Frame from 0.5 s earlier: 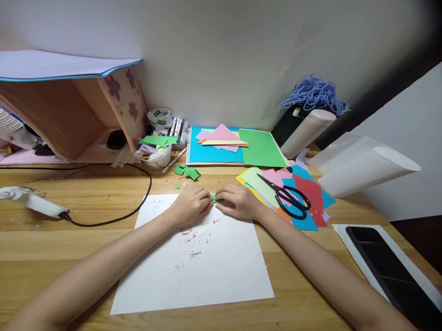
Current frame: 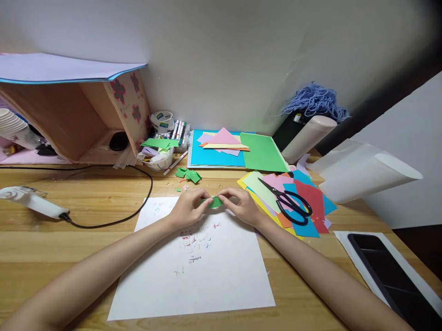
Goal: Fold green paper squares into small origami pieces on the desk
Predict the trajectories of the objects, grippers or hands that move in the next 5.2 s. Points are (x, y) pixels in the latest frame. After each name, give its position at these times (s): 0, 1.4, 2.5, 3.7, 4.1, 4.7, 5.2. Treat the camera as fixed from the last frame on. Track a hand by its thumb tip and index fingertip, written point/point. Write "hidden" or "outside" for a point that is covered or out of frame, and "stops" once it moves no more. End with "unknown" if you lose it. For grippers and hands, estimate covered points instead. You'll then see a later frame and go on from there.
left hand: (212, 200)/(210, 205) (214, 199)/(213, 204) (215, 208)/(215, 209) (210, 198)/(217, 197) (212, 200)/(216, 200) (213, 200)/(215, 204) (216, 202)/(214, 204)
right hand: (221, 198)/(217, 199) (219, 201)/(222, 208) (218, 203)/(219, 208) (222, 200)/(223, 203) (221, 201)/(221, 201) stops

